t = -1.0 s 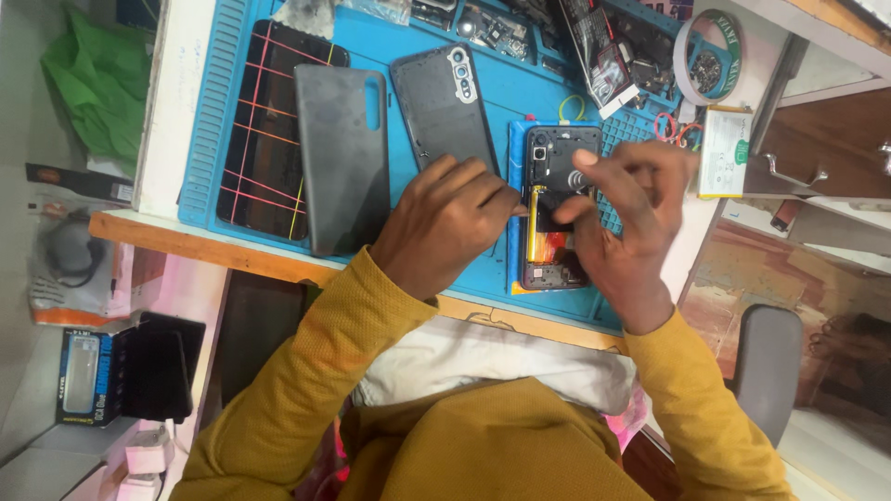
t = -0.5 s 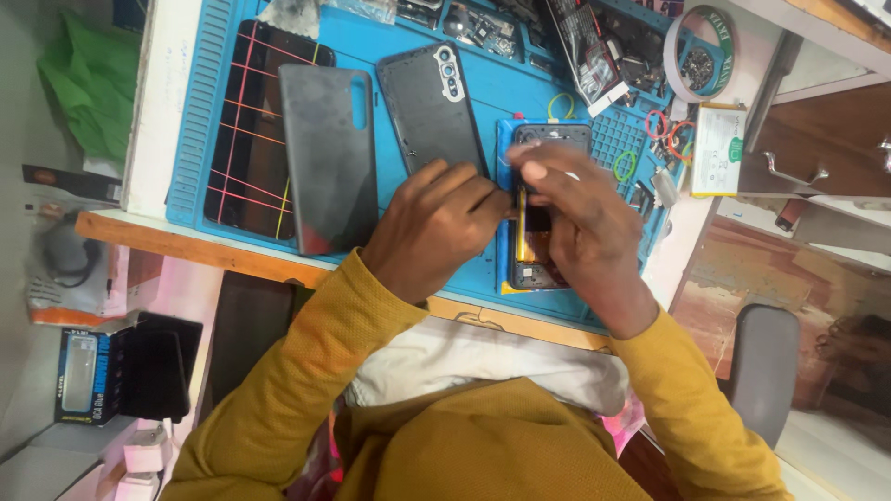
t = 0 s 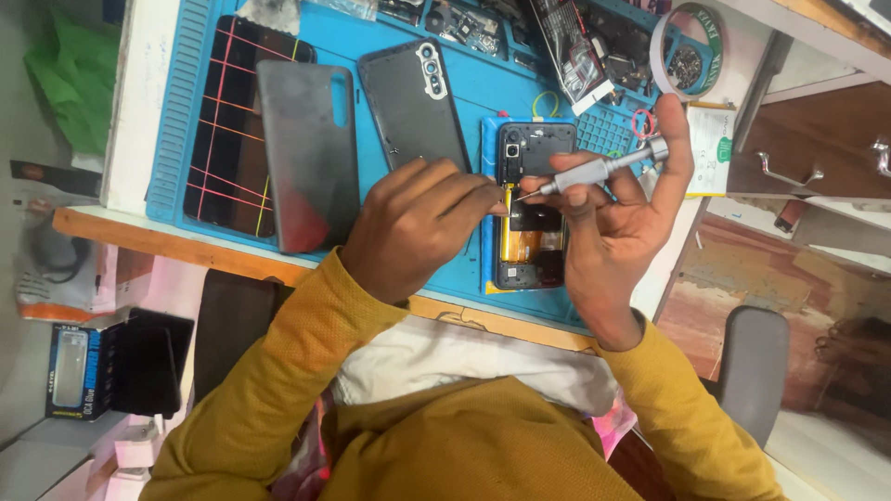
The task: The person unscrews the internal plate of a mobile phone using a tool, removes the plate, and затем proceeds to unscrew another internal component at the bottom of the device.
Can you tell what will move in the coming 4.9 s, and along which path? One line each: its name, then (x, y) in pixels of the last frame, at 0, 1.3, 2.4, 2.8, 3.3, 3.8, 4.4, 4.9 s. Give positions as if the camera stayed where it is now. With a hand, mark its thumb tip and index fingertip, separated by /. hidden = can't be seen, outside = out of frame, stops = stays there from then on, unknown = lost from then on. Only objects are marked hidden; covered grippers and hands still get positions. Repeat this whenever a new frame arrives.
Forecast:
silver precision screwdriver: (594, 171) (584, 174) (638, 143) (637, 142) (601, 177) stops
left hand: (488, 209)/(491, 192) (500, 215)/(498, 196) (488, 231)/(492, 221) (486, 229)/(492, 219) (485, 234)/(493, 221) (491, 235)/(489, 224) (496, 236)/(489, 226) (488, 235)/(493, 223)
right hand: (574, 188)/(670, 122) (565, 187)/(644, 122) (617, 131)/(669, 84) (612, 134)/(669, 86) (596, 174)/(639, 135) (619, 187)/(643, 145) (619, 189)/(647, 137) (625, 189)/(632, 142)

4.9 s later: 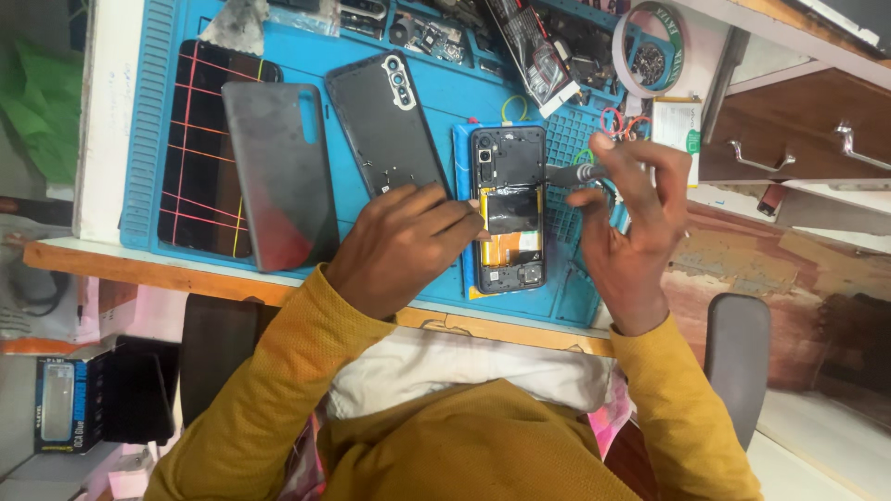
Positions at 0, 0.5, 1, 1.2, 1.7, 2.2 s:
silver precision screwdriver: (572, 175) (567, 176) (564, 176) (603, 158) (602, 149) (579, 155)
right hand: (595, 185)/(595, 139) (585, 181)/(580, 139) (572, 180)/(589, 132) (589, 158)/(663, 108) (593, 152)/(658, 106) (586, 167)/(608, 116)

